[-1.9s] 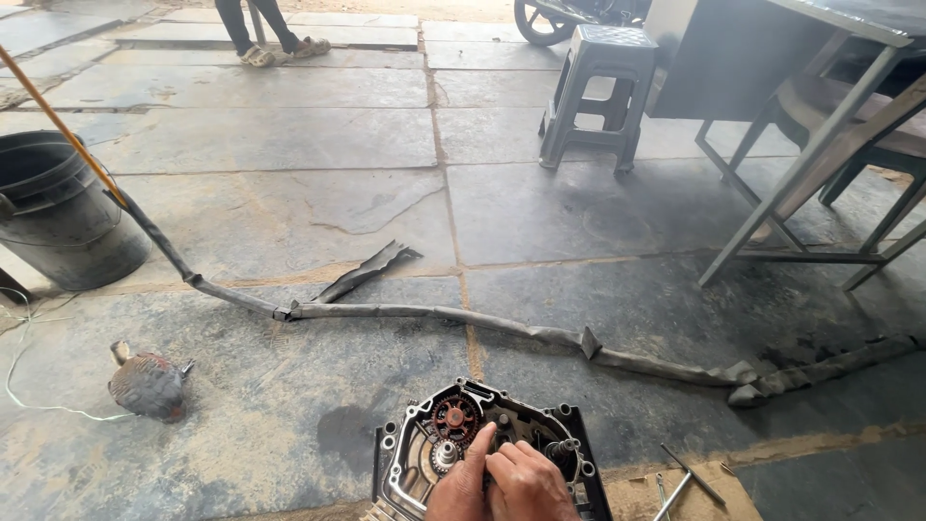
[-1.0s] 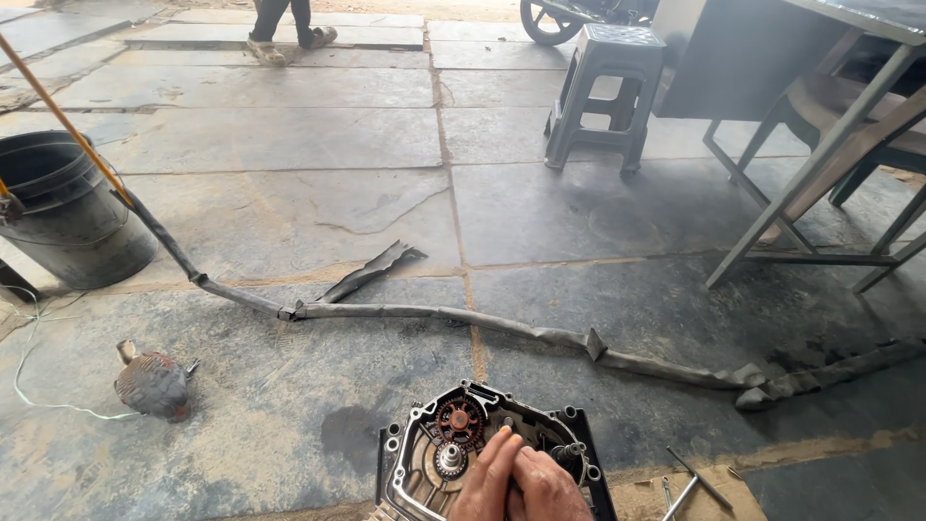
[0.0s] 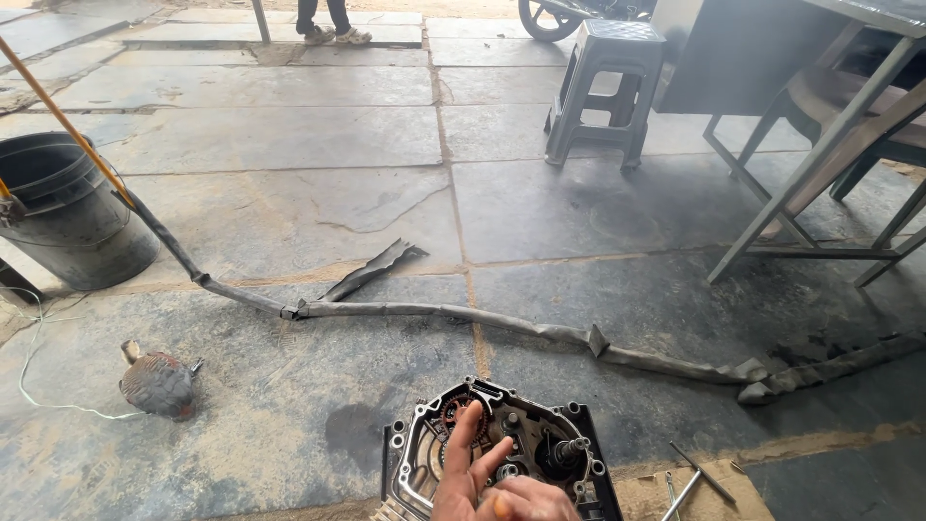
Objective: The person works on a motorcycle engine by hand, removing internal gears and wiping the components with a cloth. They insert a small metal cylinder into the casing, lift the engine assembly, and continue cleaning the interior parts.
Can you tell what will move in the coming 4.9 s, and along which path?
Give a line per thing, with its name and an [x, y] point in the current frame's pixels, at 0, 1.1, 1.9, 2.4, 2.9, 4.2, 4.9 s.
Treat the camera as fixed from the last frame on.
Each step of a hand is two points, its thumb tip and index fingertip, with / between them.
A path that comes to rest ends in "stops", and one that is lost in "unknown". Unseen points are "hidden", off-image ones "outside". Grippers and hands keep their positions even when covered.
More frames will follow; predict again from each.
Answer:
green checked cloth: hidden hidden [536, 470] [538, 467] [540, 477] [521, 469] [773, 431]
left hand: [494, 477]/[470, 405] [535, 503]/[533, 469] [507, 482]/[494, 435] [525, 492]/[517, 452] [522, 486]/[517, 461] [534, 501]/[527, 447] [547, 519]/[543, 510]
right hand: [493, 509]/[494, 494] outside/[464, 508] [515, 471]/[513, 488] [525, 466]/[505, 459] [518, 470]/[501, 459] [550, 481]/[517, 444] [744, 392]/[728, 387]

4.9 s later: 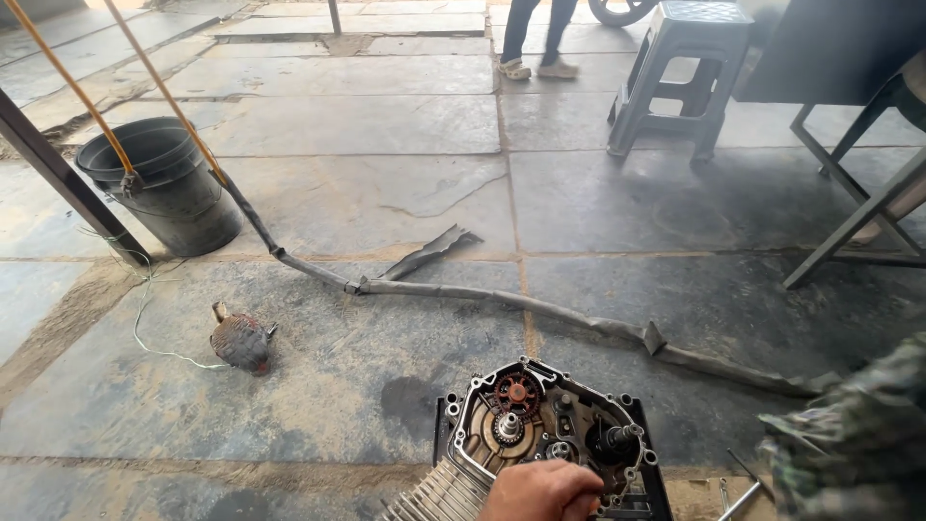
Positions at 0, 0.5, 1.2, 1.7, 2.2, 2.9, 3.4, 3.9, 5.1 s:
green checked cloth: [854, 441] [802, 395] [778, 413] [684, 450] [629, 415] [694, 497] [614, 484] [506, 491] [509, 474]
left hand: [597, 496]/[593, 488] [572, 468]/[569, 445] [515, 446]/[502, 409] [520, 453]/[506, 414] [520, 444]/[506, 407] [526, 444]/[510, 402] [505, 430]/[478, 381] [490, 418]/[457, 370] [478, 406]/[445, 364]
right hand: [823, 397]/[804, 391] [842, 375]/[824, 376] [784, 432]/[772, 449] [703, 444]/[704, 447] [672, 460]/[648, 428] [756, 498]/[748, 494] [637, 511]/[631, 495] outside/[511, 508] [527, 486]/[527, 484]

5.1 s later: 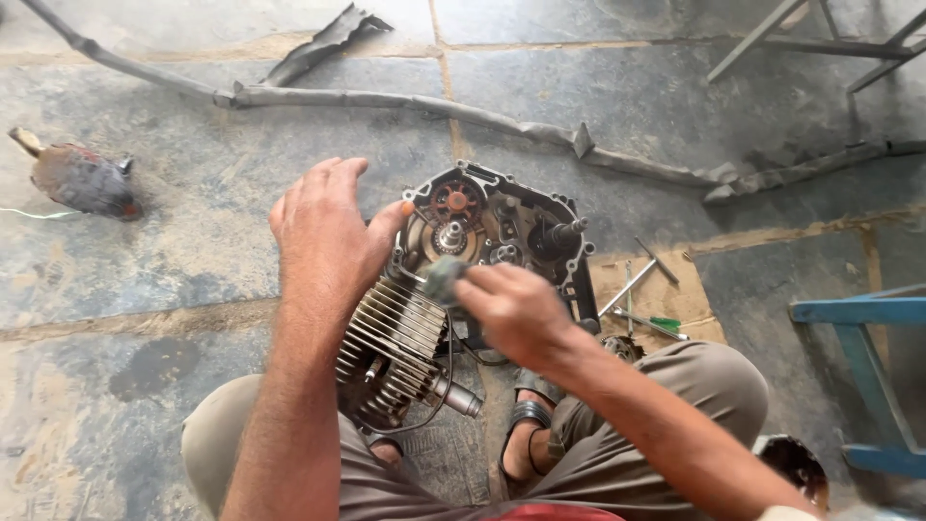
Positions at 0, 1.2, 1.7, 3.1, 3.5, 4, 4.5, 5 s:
motorcycle engine with open casing: [451, 275] [451, 275] [451, 275] [451, 275] [451, 275] [451, 275] [451, 275] [483, 307]
green checked cloth: [444, 278] [564, 197] [485, 148] [627, 305] [547, 141] [394, 209] [426, 147] [664, 177]
left hand: [403, 212]/[356, 167] [387, 206]/[336, 159] [395, 214]/[343, 164] [402, 186]/[351, 139] [390, 193]/[337, 147] [368, 179]/[319, 135] [377, 176]/[330, 138] [473, 237]/[442, 220]
right hand: [464, 286]/[463, 284] [568, 200]/[565, 191] [482, 161]/[479, 153] [625, 299]/[614, 290] [550, 145]/[541, 138] [417, 210]/[394, 209] [440, 169]/[440, 166] [668, 172]/[672, 159]

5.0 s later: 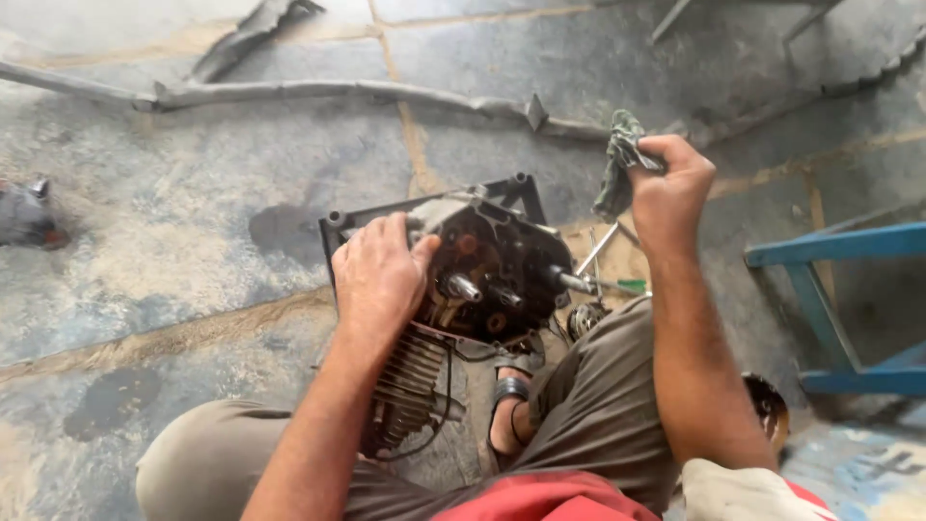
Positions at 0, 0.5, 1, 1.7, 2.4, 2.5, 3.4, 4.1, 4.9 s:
motorcycle engine with open casing: [456, 307] [457, 307] [463, 305] [458, 291] [424, 327] [420, 319] [410, 311] [451, 315] [451, 315]
green checked cloth: [622, 159] [618, 248] [608, 248] [580, 195] [530, 263] [522, 258] [520, 256] [567, 274] [533, 320]
left hand: [437, 238]/[404, 222] [418, 231]/[378, 200] [285, 408]/[332, 391] [278, 371]/[307, 358] [237, 349]/[259, 338] [239, 350]/[261, 342] [237, 341]/[260, 347] [195, 328]/[176, 328] [425, 246]/[387, 189]
right hand: [626, 154]/[629, 140] [642, 243]/[631, 225] [631, 244]/[618, 234] [602, 185]/[595, 178] [550, 249]/[537, 252] [542, 250]/[529, 255] [543, 245]/[532, 246] [594, 272]/[563, 261] [550, 286]/[542, 275]

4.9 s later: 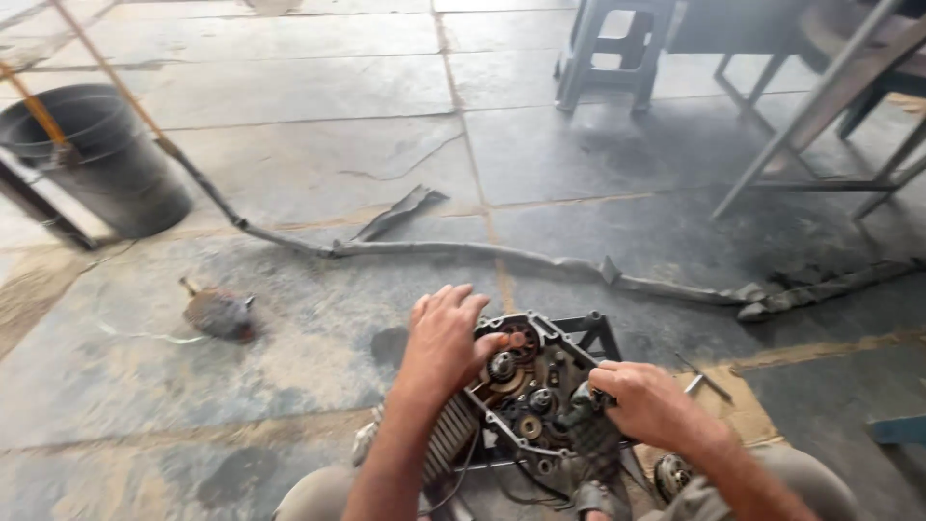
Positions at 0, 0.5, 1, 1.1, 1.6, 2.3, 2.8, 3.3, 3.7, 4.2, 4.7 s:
green checked cloth: [590, 431] [583, 404] [576, 377] [559, 374] [579, 405] [582, 404] [583, 403] [591, 387] [600, 398] [595, 398] [607, 402]
left hand: [501, 341]/[480, 298] [487, 354]/[464, 308] [487, 362]/[468, 316] [485, 364]/[467, 317] [480, 370]/[462, 323] [481, 376]/[462, 325] [481, 379]/[462, 326] [486, 379]/[466, 326] [486, 380]/[465, 326] [485, 386]/[462, 330] [485, 389]/[462, 335]
right hand: [608, 402]/[599, 390] [613, 435]/[613, 433] [596, 368]/[596, 368] [586, 374]/[582, 371] [612, 397]/[606, 402] [614, 421]/[616, 426] [607, 397]/[605, 390] [597, 390]/[638, 408] [637, 397]/[642, 396] [611, 391]/[607, 381] [637, 414]/[613, 411]

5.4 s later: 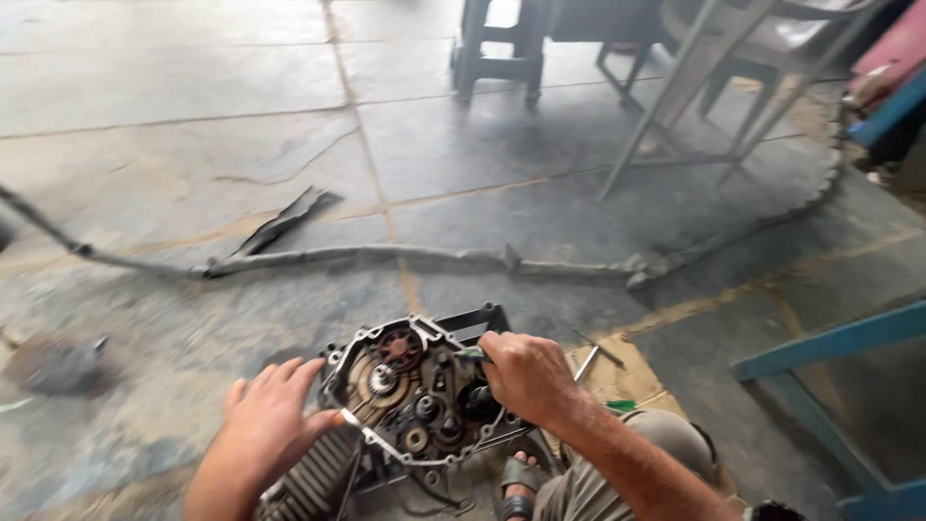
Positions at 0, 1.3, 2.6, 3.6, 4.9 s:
green checked cloth: [473, 355] [479, 407] [477, 406] [475, 405] [462, 402]
right hand: [488, 358]/[491, 354] [500, 403]/[477, 402] [496, 392]/[480, 401] [491, 388]/[492, 389] [480, 396]/[470, 394]

